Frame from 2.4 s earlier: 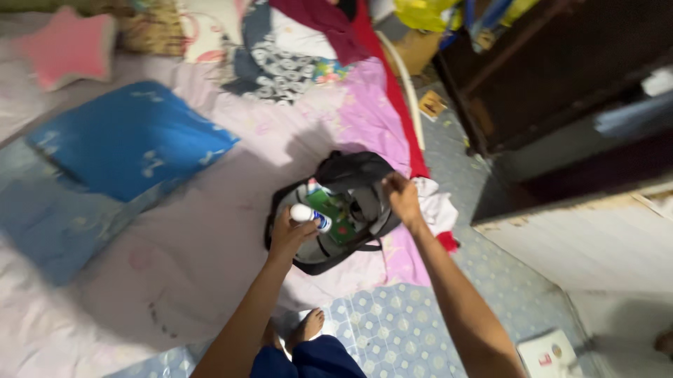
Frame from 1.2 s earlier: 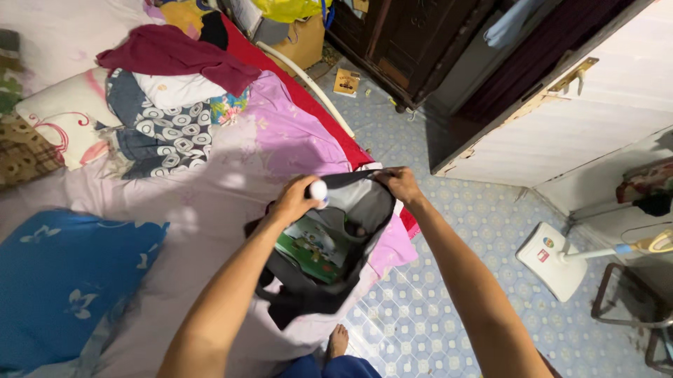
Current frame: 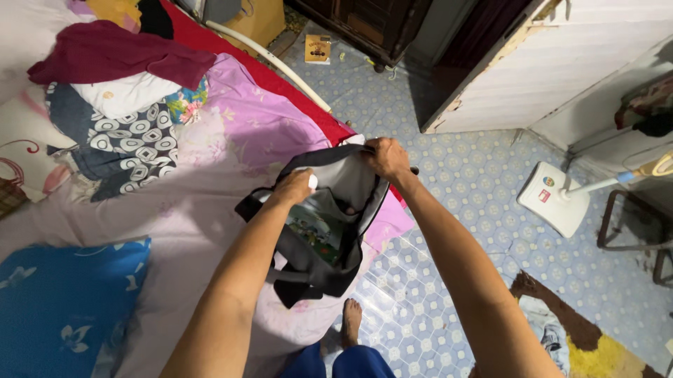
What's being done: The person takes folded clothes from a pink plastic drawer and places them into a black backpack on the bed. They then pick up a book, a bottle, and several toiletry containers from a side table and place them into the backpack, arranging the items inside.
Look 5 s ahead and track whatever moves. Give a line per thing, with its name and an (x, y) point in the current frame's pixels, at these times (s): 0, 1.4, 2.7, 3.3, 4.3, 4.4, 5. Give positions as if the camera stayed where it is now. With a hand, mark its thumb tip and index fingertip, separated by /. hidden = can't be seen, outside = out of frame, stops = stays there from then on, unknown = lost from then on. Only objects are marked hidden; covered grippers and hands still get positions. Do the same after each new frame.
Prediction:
black backpack: (316, 223) (316, 222) (434, 269) hidden hidden hidden hidden
left hand: (317, 189)/(315, 169) (301, 197)/(308, 186) (336, 239)/(329, 234) (656, 306)/(653, 295) outside outside outside
right hand: (361, 153)/(362, 143) (367, 162)/(365, 151) (354, 254)/(350, 240) outside outside outside outside

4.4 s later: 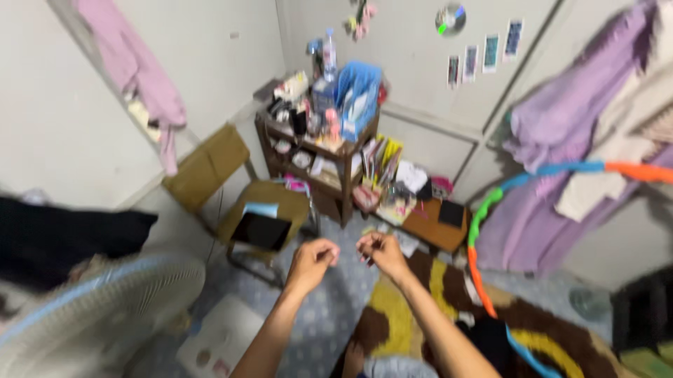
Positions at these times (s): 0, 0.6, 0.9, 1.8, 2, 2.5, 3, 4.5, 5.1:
blue and white tube: hidden hidden hidden hidden hidden (313, 69) (303, 59) outside hidden
left hand: (336, 249)/(336, 249) (313, 150)/(314, 149) (319, 133)/(319, 133) (324, 141)/(325, 140) (322, 123)/(322, 121) (305, 58)/(307, 58) (292, 46)/(296, 49) outside unknown
right hand: (361, 243)/(359, 242) (342, 152)/(340, 153) (343, 141)/(341, 143) (341, 149)/(341, 151) (342, 148)/(341, 149) (319, 77)/(316, 81) (307, 65)/(304, 69) outside unknown

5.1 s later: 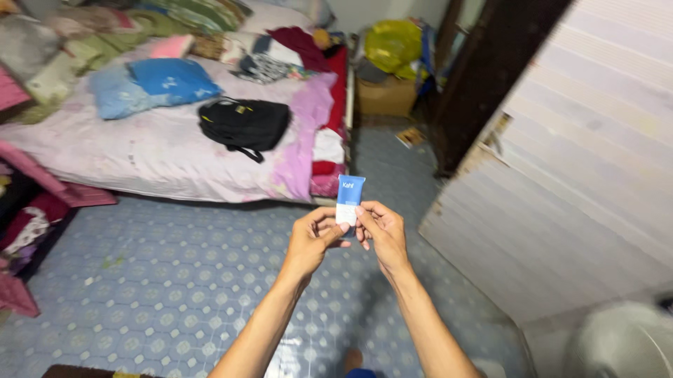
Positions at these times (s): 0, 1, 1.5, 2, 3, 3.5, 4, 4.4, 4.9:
black backpack: (245, 124) (245, 124) (245, 124) (245, 124) (244, 129) (261, 126) (267, 126) (276, 124) (268, 121)
blue and white tube: (348, 204) (179, 141) (145, 144) (151, 108) (179, 112) (230, 101) (279, 93) hidden hidden
left hand: (345, 224)/(348, 214) (182, 149)/(183, 146) (146, 144)/(151, 144) (148, 107)/(151, 105) (177, 110)/(180, 113) (228, 99)/(232, 102) (277, 92)/(282, 90) (290, 106)/(293, 109) (290, 107)/(296, 109)
right hand: (359, 209)/(353, 210) (209, 140)/(208, 143) (164, 147)/(168, 148) (178, 119)/(182, 118) (217, 112)/(223, 111) (277, 80)/(283, 87) (292, 82)/(298, 89) (303, 87)/(309, 93) (299, 85)/(304, 91)

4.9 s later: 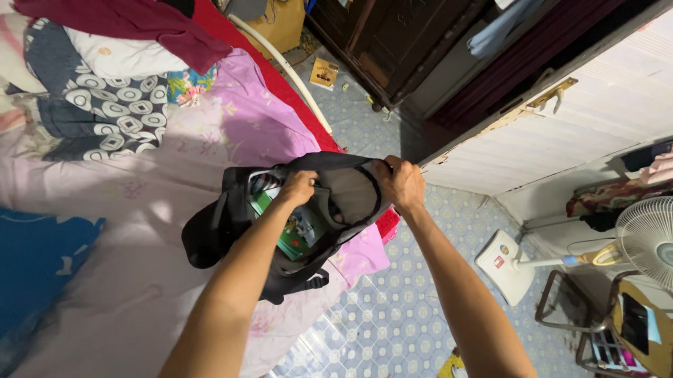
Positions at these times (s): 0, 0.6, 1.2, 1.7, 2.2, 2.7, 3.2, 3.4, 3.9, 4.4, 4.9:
black backpack: (292, 220) (241, 246) (248, 255) (271, 264) hidden hidden hidden hidden hidden hidden hidden
left hand: (315, 180)/(319, 174) (256, 217)/(265, 215) (225, 258)/(239, 257) (269, 318)/(277, 313) outside outside outside outside outside outside outside
right hand: (376, 163)/(381, 166) (296, 214)/(301, 208) (229, 293)/(235, 276) (280, 354)/(279, 342) outside outside outside outside outside outside outside

